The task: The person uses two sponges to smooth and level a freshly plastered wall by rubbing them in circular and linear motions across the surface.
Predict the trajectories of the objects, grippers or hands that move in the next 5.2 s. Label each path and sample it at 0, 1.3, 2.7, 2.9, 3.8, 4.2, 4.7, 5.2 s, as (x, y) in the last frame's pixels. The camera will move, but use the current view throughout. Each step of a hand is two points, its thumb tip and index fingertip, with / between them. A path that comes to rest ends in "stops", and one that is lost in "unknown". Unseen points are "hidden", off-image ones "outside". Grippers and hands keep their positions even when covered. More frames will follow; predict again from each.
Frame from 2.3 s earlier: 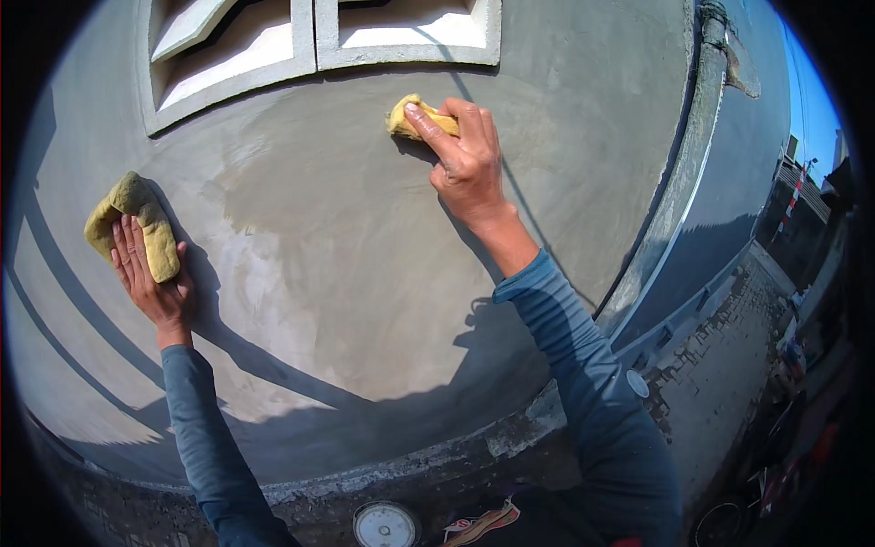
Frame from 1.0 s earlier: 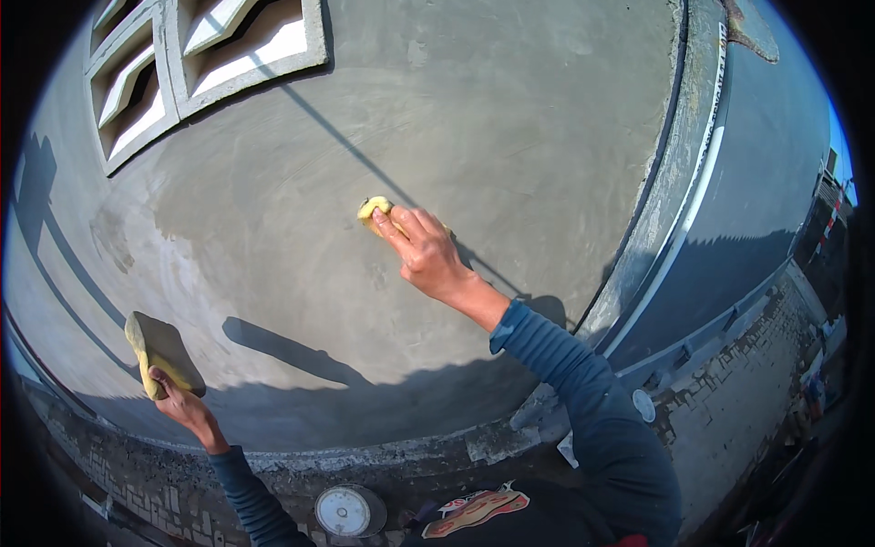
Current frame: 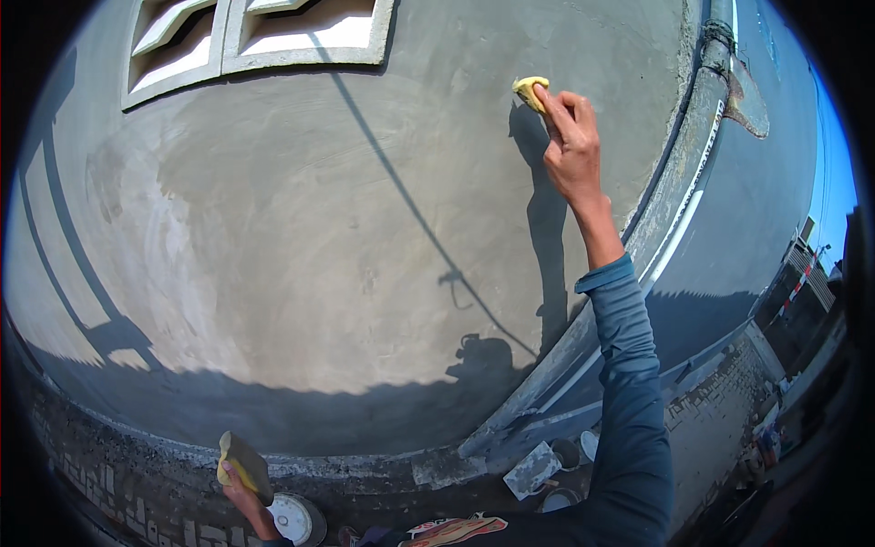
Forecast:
large yellow sponge: (242, 466) (500, 237) (328, 447) (295, 449) (444, 400) (462, 294) (549, 278) (422, 405)
small yellow sponge: (532, 94) (505, 454) (514, 371) (491, 228) (542, 445) (565, 389) (547, 422) (590, 311)
left hand: (222, 459)/(230, 451) (495, 270)/(520, 243) (330, 440)/(330, 439) (290, 445)/(295, 444) (463, 397)/(447, 392) (486, 313)/(460, 293) (546, 309)/(565, 283) (427, 414)/(413, 400)
right hand: (555, 132)/(537, 98) (511, 457)/(506, 447) (524, 374)/(520, 360) (496, 260)/(492, 235) (545, 446)/(538, 436) (568, 393)/(567, 379) (554, 428)/(551, 415) (595, 319)/(600, 302)

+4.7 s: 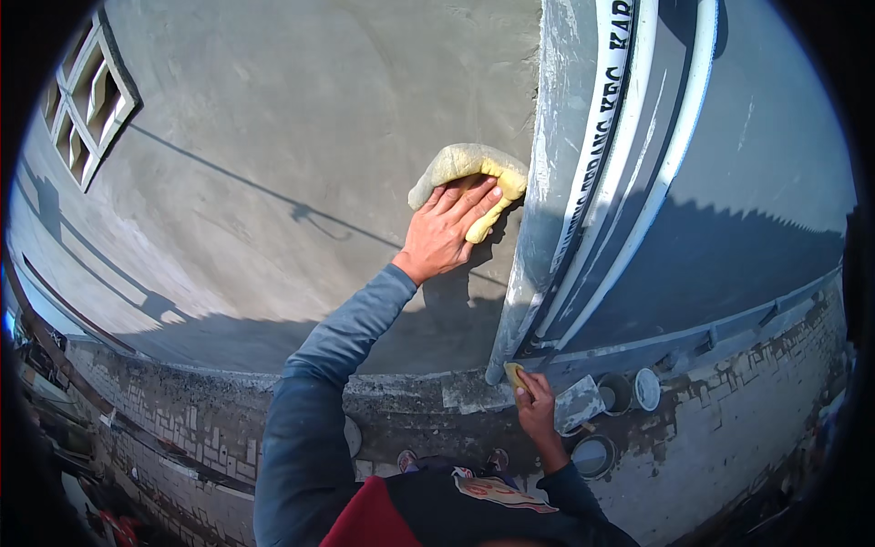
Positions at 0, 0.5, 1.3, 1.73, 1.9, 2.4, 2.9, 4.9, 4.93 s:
large yellow sponge: (472, 183) (389, 333) (232, 171) (416, 292) (428, 334) (219, 342) (174, 232) stops
small yellow sponge: (515, 376) (489, 238) (444, 336) (521, 403) (506, 392) (511, 178) (470, 270) outside outside
left hand: (478, 227)/(498, 189) (392, 343)/(382, 327) (258, 174)/(236, 139) (425, 309)/(432, 286) (423, 351)/(436, 331) (220, 341)/(216, 337) (208, 225)/(175, 218) stops
right hand: (523, 385)/(522, 368) (507, 252)/(502, 222) (461, 351)/(446, 332) (528, 409)/(523, 394) (516, 399)/(511, 384) (497, 205)/(502, 182) (488, 267)/(491, 264) (477, 55)/(512, 17) outside

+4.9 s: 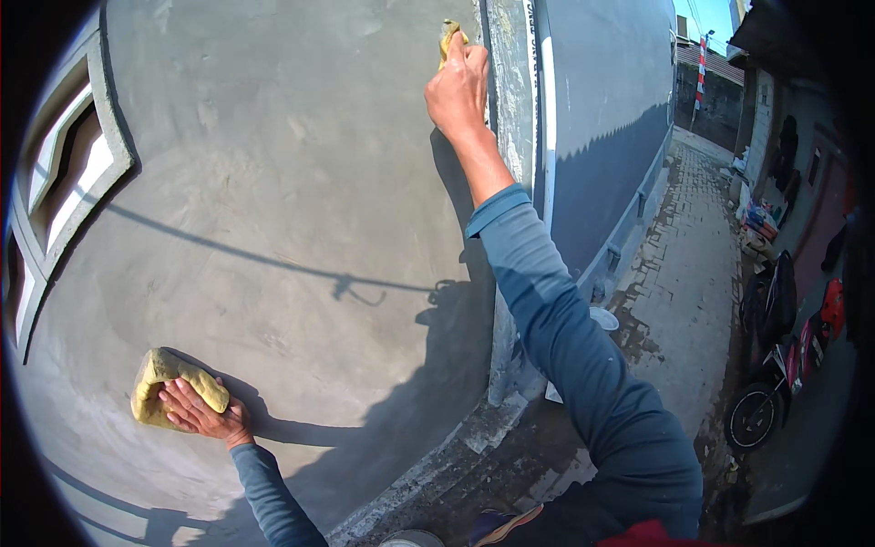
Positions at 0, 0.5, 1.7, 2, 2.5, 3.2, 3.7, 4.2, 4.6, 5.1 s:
large yellow sponge: (175, 388) (175, 386) (177, 390) (179, 390) (175, 394) (176, 395) (179, 395) (183, 393) (179, 395) (90, 330)
small yellow sponge: (450, 41) (452, 83) (234, 29) outside (203, 84) (180, 76) (123, 49) hidden (149, 132) outside
left hand: (208, 373)/(172, 374) (213, 373)/(176, 373) (221, 382)/(178, 379) (221, 380)/(182, 378) (214, 380)/(176, 381) (222, 385)/(178, 379) (220, 384)/(180, 379) (230, 388)/(185, 374) (220, 382)/(178, 375) (130, 311)/(81, 311)
right hand: (447, 67)/(464, 33) (435, 95)/(452, 82) (259, 55)/(240, 24) outside (245, 77)/(211, 72) (223, 57)/(186, 65) (163, 53)/(128, 43) unknown

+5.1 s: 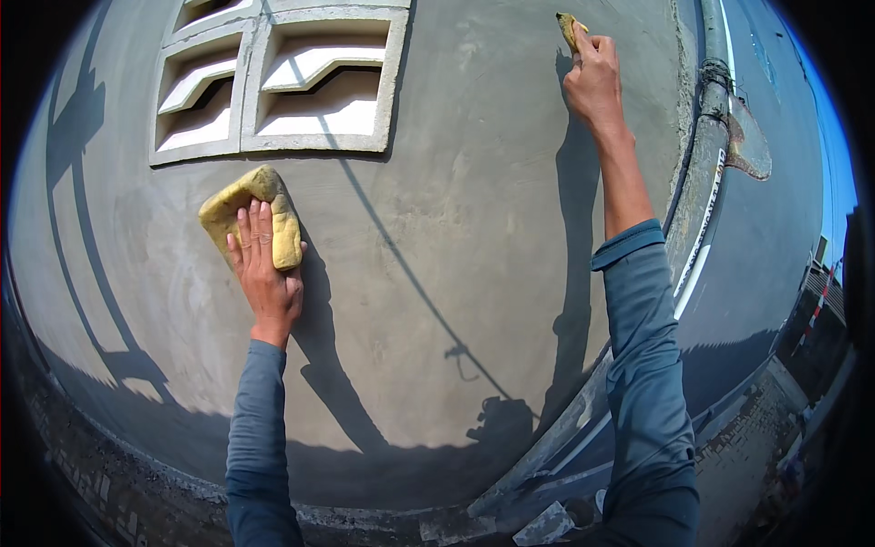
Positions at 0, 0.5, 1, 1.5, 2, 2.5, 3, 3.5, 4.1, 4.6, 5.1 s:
large yellow sponge: (252, 219) (257, 222) (256, 226) (256, 225) (255, 225) (255, 225) (577, 218) (515, 246) (470, 109) (451, 118) (464, 203)
small yellow sponge: (570, 31) (447, 172) (478, 96) (625, 77) (429, 219) (432, 155) (650, 320) (681, 346) (651, 340) (637, 341) (640, 343)
left hand: (294, 238)/(258, 200) (300, 236)/(265, 204) (300, 238)/(265, 206) (298, 238)/(266, 205) (296, 238)/(265, 205) (297, 241)/(267, 210) (563, 249)/(607, 231) (535, 271)/(535, 232) (504, 131)/(478, 90) (491, 140)/(455, 102) (495, 204)/(470, 169)
right hand: (580, 59)/(570, 21) (479, 180)/(450, 165) (498, 135)/(482, 96) (634, 97)/(628, 63) (465, 236)/(434, 211) (458, 191)/(435, 156) (655, 324)/(657, 302) (685, 350)/(688, 334) (655, 347)/(664, 326) (641, 349)/(644, 332) (642, 353)/(646, 334)

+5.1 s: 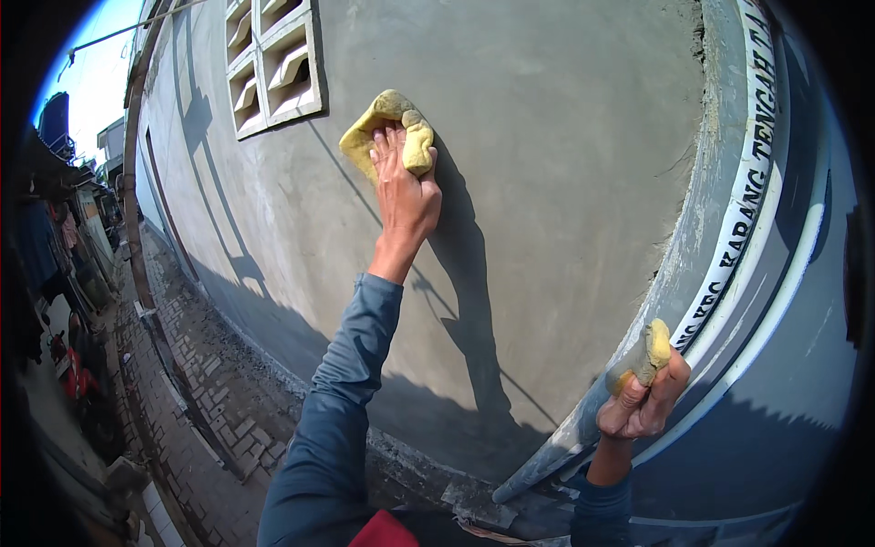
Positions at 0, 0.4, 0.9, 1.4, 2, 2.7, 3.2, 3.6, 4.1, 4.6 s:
large yellow sponge: (387, 134) (375, 130) (399, 125) (483, 144) (599, 101) outside (381, 215) (332, 373) (329, 390) (327, 405)
small yellow sponge: (643, 356) (640, 354) (633, 350) (627, 345) (623, 340) (632, 340) (631, 324) (564, 14) (670, 176) outside
left hand: (428, 130)/(398, 103) (418, 128)/(385, 107) (440, 141)/(413, 109) (527, 173)/(515, 117) (652, 177)/(635, 81) outside (415, 230)/(393, 204) (332, 361)/(341, 365) (318, 388)/(327, 392) (326, 403)/(336, 404)
right hand: (640, 376)/(661, 344) (637, 374)/(654, 344) (632, 371)/(645, 340) (627, 366)/(638, 340) (627, 363)/(639, 333) (634, 360)/(648, 331) (637, 341)/(652, 307) (591, 48)/(575, 3) (648, 202)/(671, 182) (515, 14)/outside

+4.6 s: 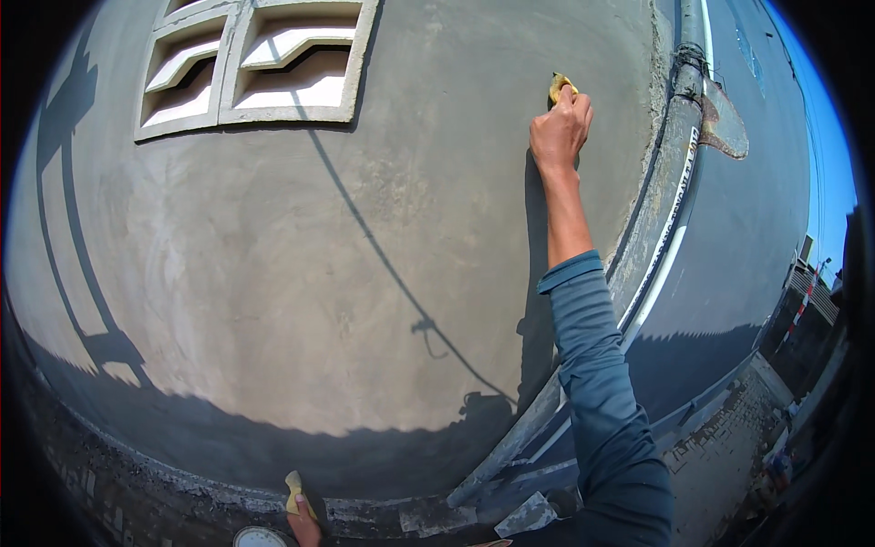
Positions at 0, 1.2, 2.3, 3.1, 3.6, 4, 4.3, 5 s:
large yellow sponge: (298, 495) (274, 466) (240, 505) outside (250, 536) outside (251, 542) (186, 448)
small yellow sponge: (561, 90) (202, 277) (250, 385) (248, 405) (258, 437) (197, 319) (216, 427) hidden
left hand: (300, 493)/(303, 489) (269, 467)/(280, 467) (227, 502)/(242, 506) outside (242, 535)/(255, 536) outside (246, 542)/(258, 542) (199, 449)/(185, 442)
right hand: (557, 105)/(569, 79) (232, 284)/(198, 265) (275, 390)/(243, 376) (272, 409)/(240, 399) (255, 444)/(253, 443) (221, 337)/(191, 326) (216, 432)/(205, 429) (289, 473)/(275, 470)

